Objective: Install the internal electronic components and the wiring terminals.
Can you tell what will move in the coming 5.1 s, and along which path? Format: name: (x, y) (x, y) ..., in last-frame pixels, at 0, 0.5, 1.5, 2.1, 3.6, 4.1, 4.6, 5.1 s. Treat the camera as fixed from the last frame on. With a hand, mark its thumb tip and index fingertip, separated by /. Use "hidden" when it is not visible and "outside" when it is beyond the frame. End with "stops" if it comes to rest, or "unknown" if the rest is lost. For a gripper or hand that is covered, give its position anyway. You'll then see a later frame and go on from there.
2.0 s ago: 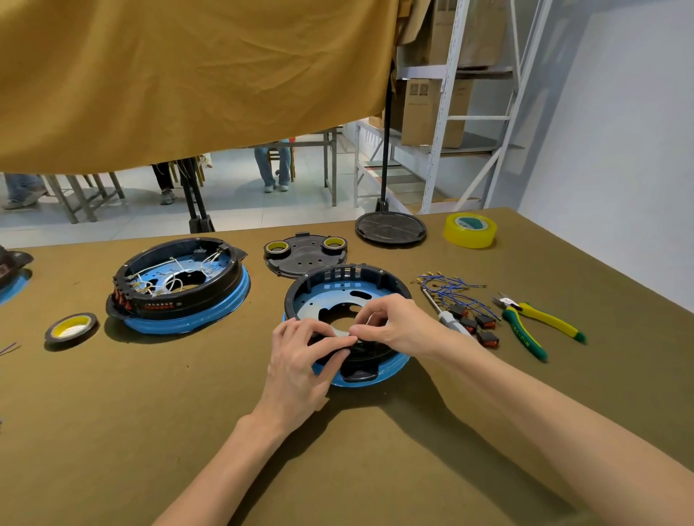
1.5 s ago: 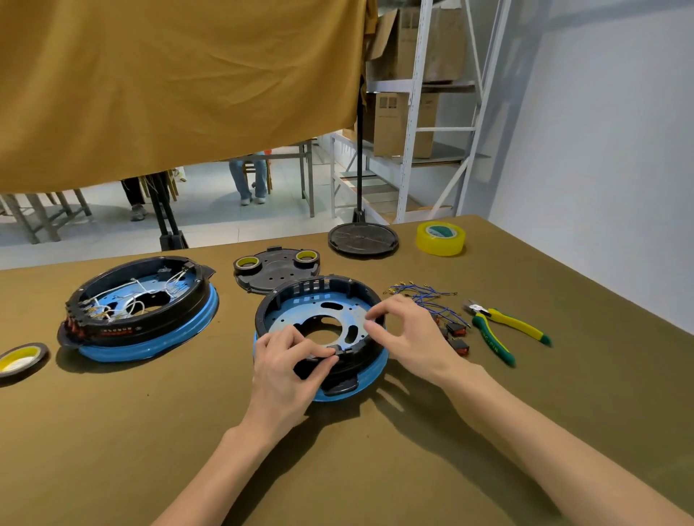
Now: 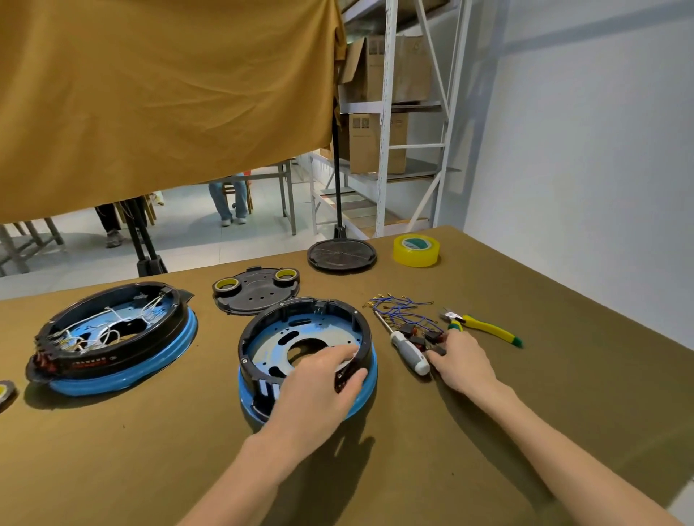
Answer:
black and red rocker switch: (437, 350) (381, 342) (358, 368) (353, 376) (360, 379) (366, 380) (386, 359) (365, 382)
left hand: (362, 367)/(359, 339) (356, 382)/(344, 361) (349, 386)/(344, 360) (342, 385)/(346, 362) (340, 391)/(336, 363) (318, 363)/(303, 380) (300, 356)/(289, 375) (335, 368)/(342, 361)
right hand: (428, 348)/(443, 350) (372, 351)/(376, 331) (357, 378)/(355, 352) (349, 383)/(347, 365) (360, 388)/(359, 369) (363, 386)/(363, 377) (384, 363)/(387, 355) (360, 390)/(360, 372)

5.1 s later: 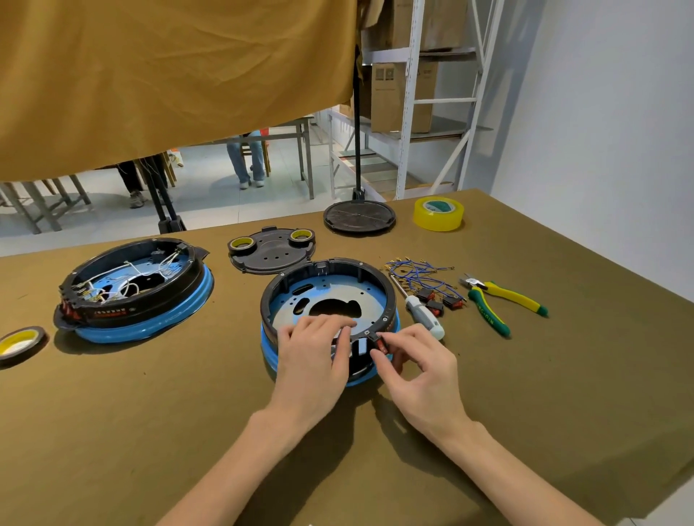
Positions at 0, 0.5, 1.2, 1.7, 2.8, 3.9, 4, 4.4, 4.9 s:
black and blue round housing without wiring: (330, 320) (339, 318) (337, 318) (311, 317) (307, 313) stops
gray and white screwdriver: (415, 306) (415, 306) (415, 306) (415, 306) (415, 298) (418, 280) (413, 281) (403, 318) (396, 325)
black and red rocker switch: (378, 343) (386, 349) (385, 343) (378, 327) (371, 320) (370, 320) (369, 320) (363, 320) (354, 320)
left hand: (348, 328)/(356, 322) (361, 342)/(373, 322) (379, 328)/(377, 328) (367, 313)/(362, 328) (371, 301)/(344, 323) (369, 300)/(354, 320) (369, 300)/(352, 318) (365, 297)/(350, 305) (350, 291)/(353, 301)
right hand: (373, 351)/(374, 333) (377, 352)/(379, 339) (379, 347)/(381, 339) (371, 329)/(371, 314) (413, 299)/(426, 293) (409, 271)/(396, 299) (402, 276)/(399, 304) (386, 317)/(409, 315) (356, 323)/(354, 307)

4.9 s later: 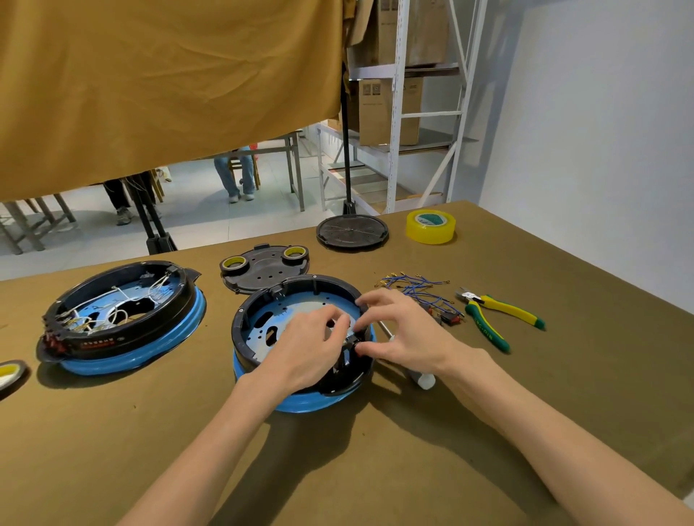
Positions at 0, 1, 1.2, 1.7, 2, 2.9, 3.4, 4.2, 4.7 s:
black and blue round housing without wiring: (303, 341) (311, 340) (313, 340) (313, 336) (313, 334) (318, 329) stops
black and red rocker switch: (433, 324) (433, 324) (433, 324) (433, 324) (433, 321) (377, 335) (375, 341) (367, 338) (382, 338)
left hand: (348, 313)/(352, 322) (361, 360)/(351, 329) (361, 360)/(351, 333) (366, 338)/(354, 318) (366, 333)/(354, 318) (360, 351)/(359, 333) (361, 347)/(358, 333) (361, 352)/(353, 346) (360, 349)/(359, 331)
right hand: (356, 346)/(352, 328) (354, 354)/(358, 342) (354, 355)/(359, 342) (434, 306)/(432, 302) (424, 318)/(438, 314) (373, 348)/(371, 321) (371, 348)/(370, 331) (361, 339)/(364, 329) (384, 341)/(387, 326)

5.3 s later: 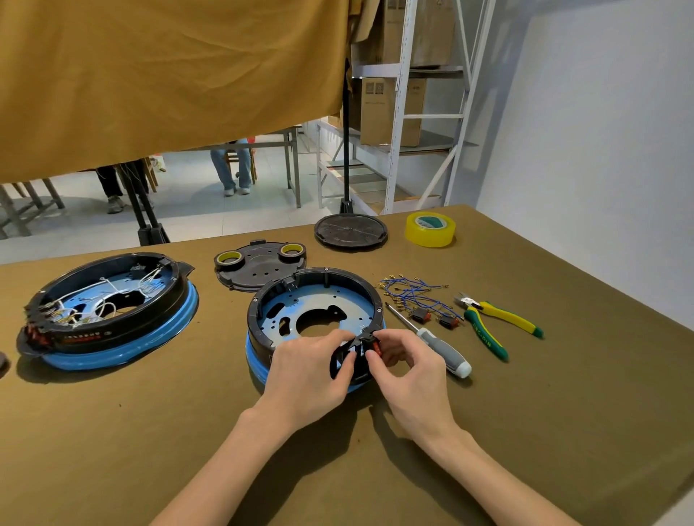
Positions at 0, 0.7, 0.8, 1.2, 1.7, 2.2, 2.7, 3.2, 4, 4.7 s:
black and red rocker switch: (371, 345) (370, 345) (374, 343) (375, 341) (373, 349) (370, 349) (366, 350) (369, 344) (366, 351) (355, 349)
left hand: (359, 353)/(358, 332) (359, 353)/(358, 335) (358, 352)/(357, 335) (358, 352)/(356, 335) (363, 349)/(359, 341) (364, 347)/(359, 340) (360, 351)/(360, 334) (367, 335)/(344, 355) (364, 336)/(345, 326) (355, 354)/(345, 334)
right hand: (368, 352)/(372, 331) (376, 347)/(375, 329) (381, 344)/(375, 329) (381, 341)/(373, 327) (374, 359)/(374, 341) (370, 360)/(371, 342) (362, 358)/(366, 344) (363, 358)/(375, 328) (360, 366)/(361, 356) (352, 353)/(358, 335)

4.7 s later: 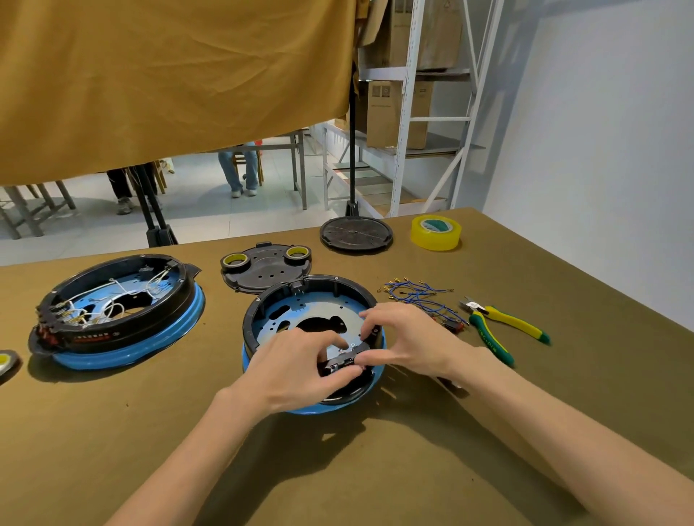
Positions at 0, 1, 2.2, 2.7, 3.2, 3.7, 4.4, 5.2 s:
black and blue round housing without wiring: (313, 343) (314, 338) (316, 335) (316, 335) (326, 329) (326, 329) (326, 328) (320, 336)
black and red rocker switch: hidden (368, 358) hidden hidden hidden hidden hidden (384, 333)
black and red rocker switch: (424, 319) (424, 319) (370, 336) (366, 333) (369, 339) (384, 334) (377, 349) (375, 349)
left hand: (359, 358)/(350, 337) (359, 355)/(349, 334) (359, 342)/(365, 323) (354, 336)/(367, 328) (349, 358)/(354, 338) (360, 354)/(358, 324) (361, 355)/(357, 335) (370, 335)/(342, 360)
right hand: (356, 357)/(362, 338) (420, 288)/(418, 294) (371, 322)/(361, 327) (358, 339)/(359, 331) (361, 347)/(361, 335) (387, 339)/(387, 322) (370, 356)/(378, 335) (366, 358)/(373, 342)

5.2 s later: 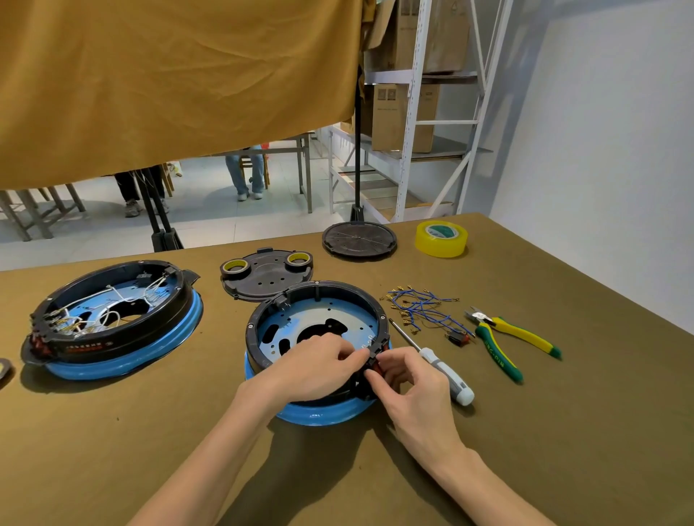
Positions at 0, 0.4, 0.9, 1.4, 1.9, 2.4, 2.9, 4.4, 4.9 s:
black and red rocker switch: (374, 365) (372, 367) (374, 366) (376, 364) (376, 354) (376, 354) (378, 347) hidden hidden
black and red rocker switch: (458, 338) (458, 338) (458, 338) (458, 338) (458, 338) (458, 338) (460, 336) (366, 361) (361, 366)
left hand: (370, 349)/(340, 375) (372, 338)/(340, 365) (370, 337)/(341, 366) (374, 349)/(361, 352) (376, 351)/(366, 326) (377, 348)/(360, 325) (376, 345)/(354, 299) (354, 371)/(349, 362) (355, 371)/(350, 362)
right hand: (366, 373)/(373, 357) (370, 377)/(369, 361) (370, 379)/(371, 362) (370, 374)/(368, 368) (379, 358)/(376, 352) (405, 329)/(396, 339) (455, 330)/(462, 329) (368, 366)/(368, 350) (368, 372)/(364, 349)

